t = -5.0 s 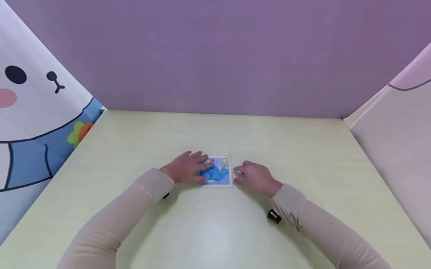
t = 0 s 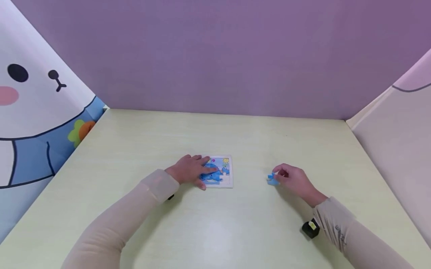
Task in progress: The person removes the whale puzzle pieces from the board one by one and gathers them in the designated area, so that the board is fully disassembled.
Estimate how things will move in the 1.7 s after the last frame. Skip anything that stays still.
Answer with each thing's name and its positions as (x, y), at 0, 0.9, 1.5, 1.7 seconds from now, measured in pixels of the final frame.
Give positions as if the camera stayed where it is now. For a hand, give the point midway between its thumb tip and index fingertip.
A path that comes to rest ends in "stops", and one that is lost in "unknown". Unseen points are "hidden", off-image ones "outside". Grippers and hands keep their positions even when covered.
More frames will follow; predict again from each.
blue corner puzzle piece: (273, 180) (295, 186) (301, 190) (301, 190)
right hand: (273, 175) (295, 182) (300, 186) (300, 186)

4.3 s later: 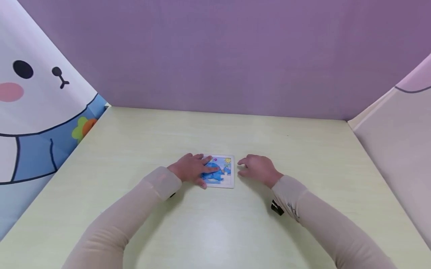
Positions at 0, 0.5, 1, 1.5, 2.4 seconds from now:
right hand: (238, 170) (227, 173) stops

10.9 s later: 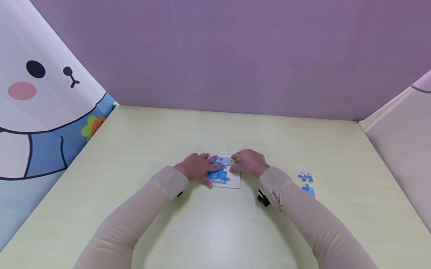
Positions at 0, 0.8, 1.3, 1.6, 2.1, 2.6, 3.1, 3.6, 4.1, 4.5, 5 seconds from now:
yellow sun puzzle piece: (233, 161) (233, 161) (232, 161) (232, 161) (231, 161) (241, 162) (268, 158) (286, 160) (299, 160) (304, 162) (305, 162)
right hand: (230, 165) (230, 164) (229, 163) (229, 164) (232, 162) (243, 163) (266, 155) (285, 159) (297, 159) (303, 162) (305, 162)

